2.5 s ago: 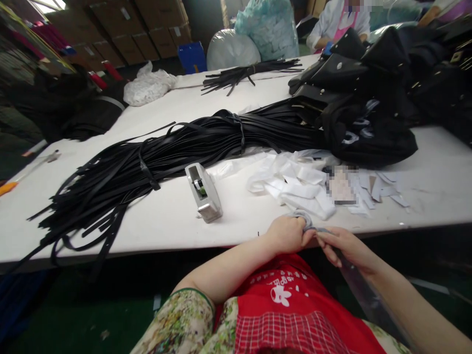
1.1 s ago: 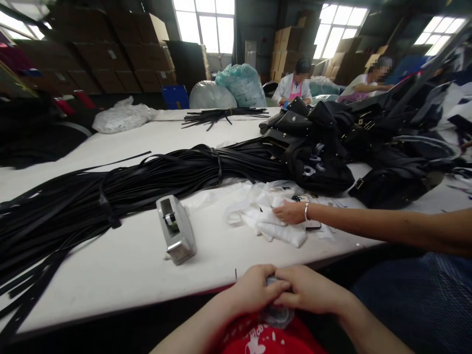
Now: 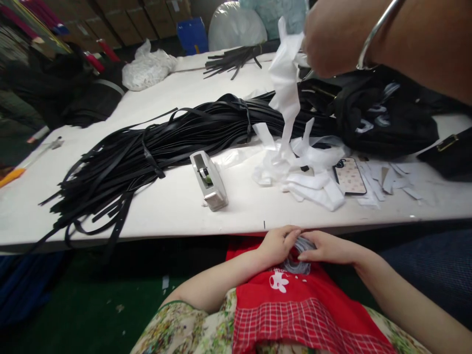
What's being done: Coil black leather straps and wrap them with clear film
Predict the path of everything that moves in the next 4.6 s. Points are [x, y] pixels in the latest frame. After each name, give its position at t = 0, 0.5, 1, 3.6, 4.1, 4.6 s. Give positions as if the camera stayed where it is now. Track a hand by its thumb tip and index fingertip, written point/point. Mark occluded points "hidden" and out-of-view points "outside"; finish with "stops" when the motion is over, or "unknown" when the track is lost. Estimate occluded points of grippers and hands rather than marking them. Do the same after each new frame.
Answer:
coiled strap in clear film: [299, 255] [291, 254] [298, 260] [296, 245] [296, 248] [293, 254]
phone with pale patterned face: [350, 177] [350, 177] [350, 177] [350, 177] [350, 177] [331, 172]
left hand: [300, 231]/[305, 232] [295, 233]/[300, 242] [306, 244]/[302, 253] [303, 238]/[298, 245] [302, 240]/[299, 247] [304, 242]/[302, 248]
right hand: [297, 258]/[291, 252] [293, 254]/[291, 257] [295, 263]/[294, 261] [359, 179]/[353, 176] [333, 194]/[332, 186] [329, 181]/[337, 170]

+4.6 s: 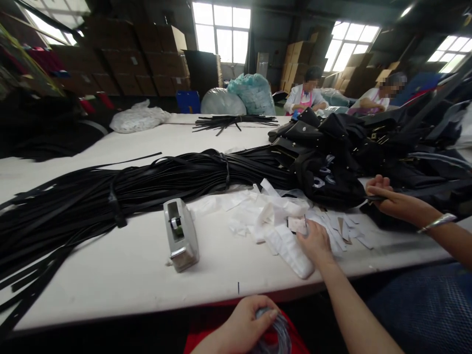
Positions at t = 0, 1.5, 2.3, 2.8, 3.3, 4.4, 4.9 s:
coiled strap in clear film: [271, 332] [275, 339] [275, 342] [274, 335] [274, 326] [278, 325] [278, 327]
small white paper strip: hidden hidden hidden hidden [345, 225] [361, 230] [366, 231]
phone with pale patterned face: [298, 226] [318, 229] stops
left hand: [281, 311]/[281, 320] [279, 311]/[282, 320] [274, 313]/[275, 320] [276, 307]/[280, 315] [276, 299]/[278, 311] [281, 298]/[282, 310] [281, 301]/[283, 311]
right hand: [300, 231]/[305, 221] [312, 232]/[324, 224] [275, 314]/[270, 337] [271, 320]/[267, 333] [347, 235]/[349, 237] [361, 238]/[367, 242] [363, 241]/[370, 244]

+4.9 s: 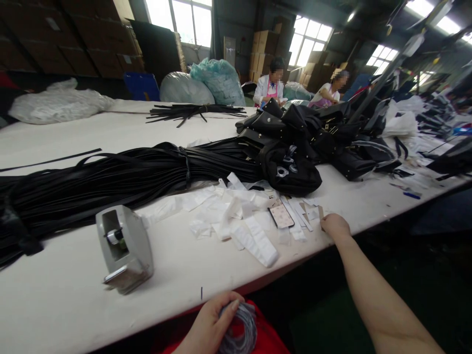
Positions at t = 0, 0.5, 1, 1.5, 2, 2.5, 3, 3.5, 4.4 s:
coiled strap in clear film: [239, 327] [235, 331] [236, 333] [238, 331] [232, 328] [234, 336] [237, 344] [239, 348] [203, 316]
small white paper strip: [321, 212] [321, 213] [329, 207] [261, 332] [244, 308] [238, 314] [231, 315] [235, 314] [205, 307]
left hand: [241, 300]/[245, 308] [239, 303]/[244, 309] [237, 298]/[245, 309] [232, 293]/[245, 306] [234, 303]/[240, 325] unknown
right hand: [319, 222]/[324, 223] [320, 220]/[324, 223] [333, 218]/[334, 217] [264, 334]/[274, 341] [237, 319]/[244, 325] [231, 288]/[236, 303] [235, 304]/[237, 321] [232, 318]/[239, 331] [225, 307]/[199, 299]

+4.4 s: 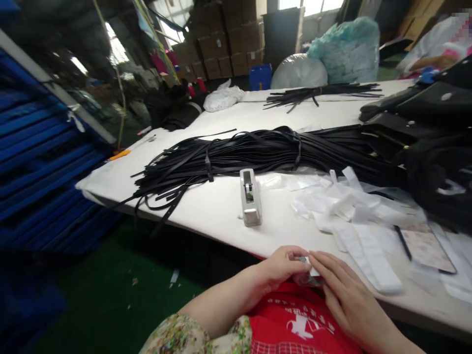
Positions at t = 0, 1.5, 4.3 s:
coiled strap in clear film: [308, 273] [245, 251] hidden
small white paper strip: [313, 268] [247, 256] hidden
left hand: [315, 268]/[314, 262] [250, 259]/[250, 250] [266, 245]/[266, 246]
right hand: [327, 283]/[307, 259] [259, 224]/[264, 231] [327, 230]/[321, 231]

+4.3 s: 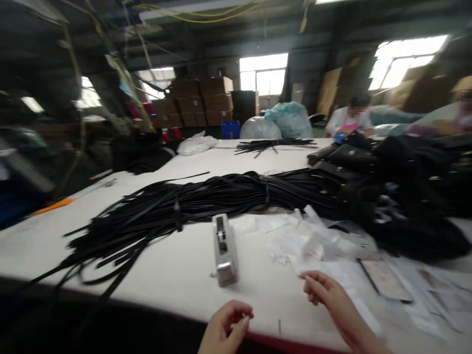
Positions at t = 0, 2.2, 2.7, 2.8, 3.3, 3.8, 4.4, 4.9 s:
long clear film sleeve: hidden [250, 305] [242, 338] [242, 341] outside outside outside [258, 352]
right hand: [305, 280]/[301, 281] [274, 239]/[269, 239] [268, 253]/[263, 254] [269, 254]/[264, 257] outside [251, 302]/[245, 303] outside [369, 275]/[368, 272]

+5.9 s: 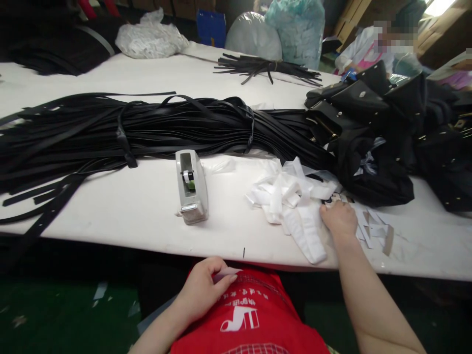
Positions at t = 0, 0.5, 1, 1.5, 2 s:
left hand: [233, 273]/[224, 285] [230, 275]/[221, 284] [230, 278]/[221, 287] [236, 283]/[232, 284] [228, 280]/[222, 282]
right hand: [325, 205]/[338, 206] [324, 204]/[337, 206] [325, 205]/[338, 205] [235, 279]/[234, 275] [226, 296]/[227, 287]

